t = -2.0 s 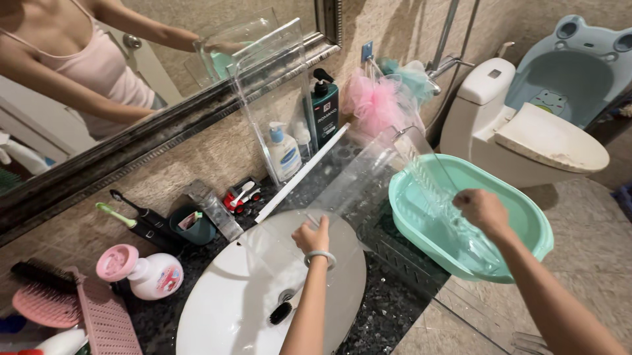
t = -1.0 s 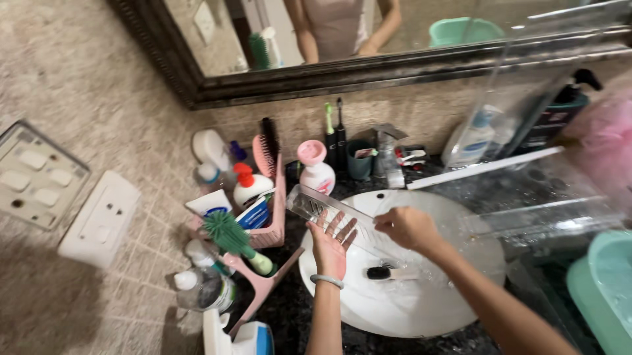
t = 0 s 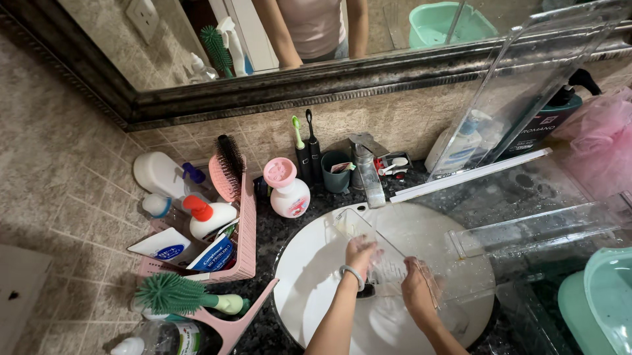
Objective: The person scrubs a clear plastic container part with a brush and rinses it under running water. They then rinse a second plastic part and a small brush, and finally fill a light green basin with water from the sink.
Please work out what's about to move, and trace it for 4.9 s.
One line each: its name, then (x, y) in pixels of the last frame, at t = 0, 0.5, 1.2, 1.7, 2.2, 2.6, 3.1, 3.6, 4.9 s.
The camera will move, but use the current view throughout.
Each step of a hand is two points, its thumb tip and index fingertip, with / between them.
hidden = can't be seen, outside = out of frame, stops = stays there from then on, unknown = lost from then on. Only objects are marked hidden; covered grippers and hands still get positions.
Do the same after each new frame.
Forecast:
clear slotted plastic tray: (390, 264) (389, 257) (385, 261) (392, 259) (350, 234) (337, 233) (332, 236) (382, 254) (355, 253)
left hand: (376, 244)/(367, 235) (353, 230)/(348, 229) (354, 234)/(355, 238) (368, 235)/(364, 226) (324, 213)/(333, 211) (307, 219)/(315, 207) (321, 233)/(304, 222) (391, 255)/(367, 237) (346, 240)/(335, 219)
right hand: (411, 268)/(407, 263) (414, 276)/(411, 261) (408, 281)/(414, 260) (414, 270)/(416, 260) (351, 230)/(362, 230) (386, 238)/(387, 236) (385, 250)/(385, 249) (416, 298)/(410, 298) (386, 308)/(390, 301)

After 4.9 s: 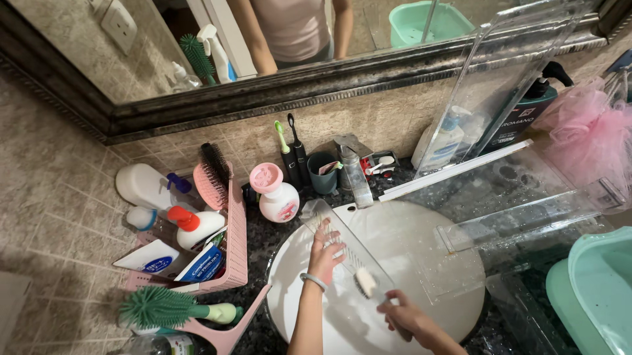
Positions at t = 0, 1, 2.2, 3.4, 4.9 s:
clear slotted plastic tray: (348, 254) (346, 235) (348, 301) (358, 283) (360, 279)
small scrub brush with black bristles: (371, 288) (356, 247) (370, 311) (347, 288) (352, 316)
left hand: (338, 242)/(326, 222) (320, 223)/(321, 221) (346, 289)/(337, 267) (359, 254)/(357, 238) (362, 258)/(358, 239)
right hand: (381, 308)/(385, 301) (367, 267)/(367, 252) (396, 286)/(398, 285) (366, 270)/(370, 261) (365, 307)/(373, 289)

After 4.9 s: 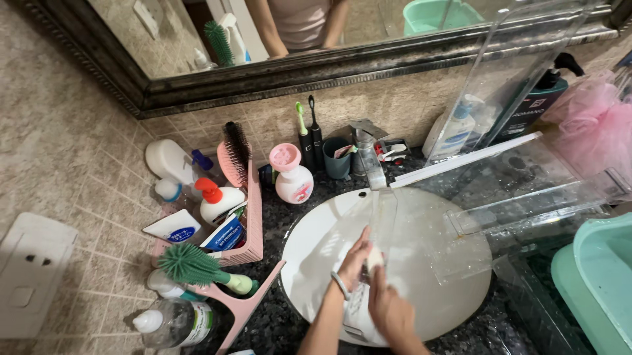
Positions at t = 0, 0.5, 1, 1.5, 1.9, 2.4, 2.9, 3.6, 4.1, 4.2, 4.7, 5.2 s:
clear slotted plastic tray: (369, 261) (370, 270) (365, 247) (378, 253) (376, 253) (386, 255) (511, 169) (490, 169) (496, 177) stops
small scrub brush with black bristles: (375, 264) (387, 217) (398, 208) (405, 209) (373, 116) (460, 188) (422, 269) (393, 292) (390, 279) (390, 271) (381, 284) (339, 237)
left hand: (373, 241)/(369, 224) (372, 273)/(360, 249) (371, 225)/(370, 224) (384, 213)/(381, 234) (379, 219)/(387, 238) (404, 242)/(392, 244) (499, 171)/(499, 158) (519, 161)/(518, 145) (406, 223)/(404, 215) (367, 246)/(364, 242) (359, 268)/(350, 259) (335, 284)/(329, 291)
right hand: (374, 288)/(381, 272) (381, 235)/(383, 233) (387, 224)/(383, 216) (401, 229)/(398, 223) (383, 138)/(386, 126) (447, 206)/(454, 199) (415, 292)/(434, 274) (398, 300)/(396, 281) (399, 294)/(400, 277) (398, 290)/(400, 275) (388, 294)/(392, 293) (347, 257)/(352, 238)

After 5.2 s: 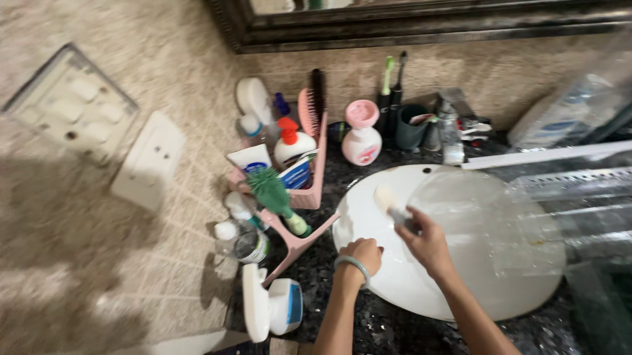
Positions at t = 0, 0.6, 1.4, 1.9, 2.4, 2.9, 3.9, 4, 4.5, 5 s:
small scrub brush with black bristles: (392, 207) (268, 113) hidden hidden hidden hidden hidden hidden hidden hidden
white spray bottle with blue label: (275, 306) (275, 306) (281, 292) (378, 314) hidden hidden hidden hidden hidden hidden
left hand: (381, 249)/(372, 255) (399, 285)/(387, 275) (282, 285)/(259, 275) (415, 322)/(407, 228) unknown
right hand: (398, 228)/(405, 211) (256, 136)/(253, 128) (266, 144)/(262, 146) (428, 251)/(388, 202) unknown

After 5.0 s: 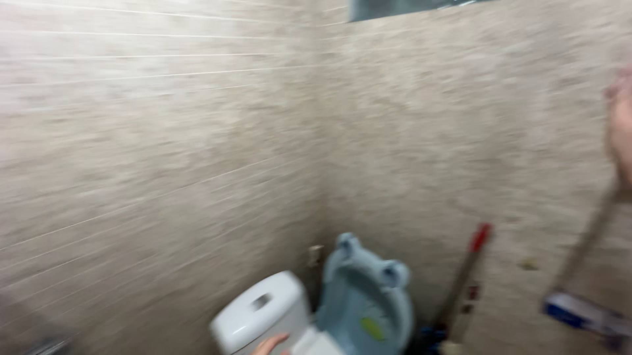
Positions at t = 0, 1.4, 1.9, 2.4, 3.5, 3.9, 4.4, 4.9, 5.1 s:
right hand: (571, 135)/(561, 122) outside outside outside outside outside outside outside outside

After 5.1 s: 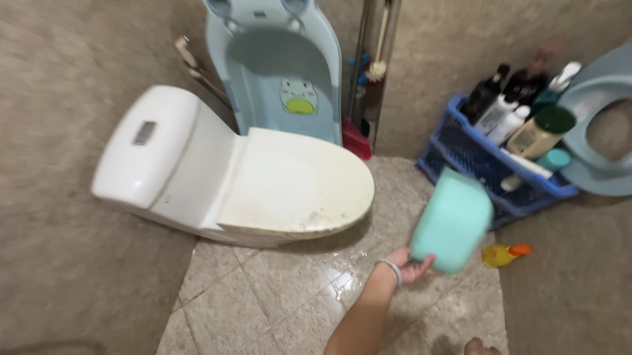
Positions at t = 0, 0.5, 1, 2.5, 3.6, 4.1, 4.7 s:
light green plastic basin: (451, 221) (354, 190) outside hidden hidden hidden hidden
left hand: (421, 252)/(432, 251) (289, 285)/(251, 238) unknown
right hand: (480, 286)/(481, 291) (443, 170)/(423, 188) outside unknown

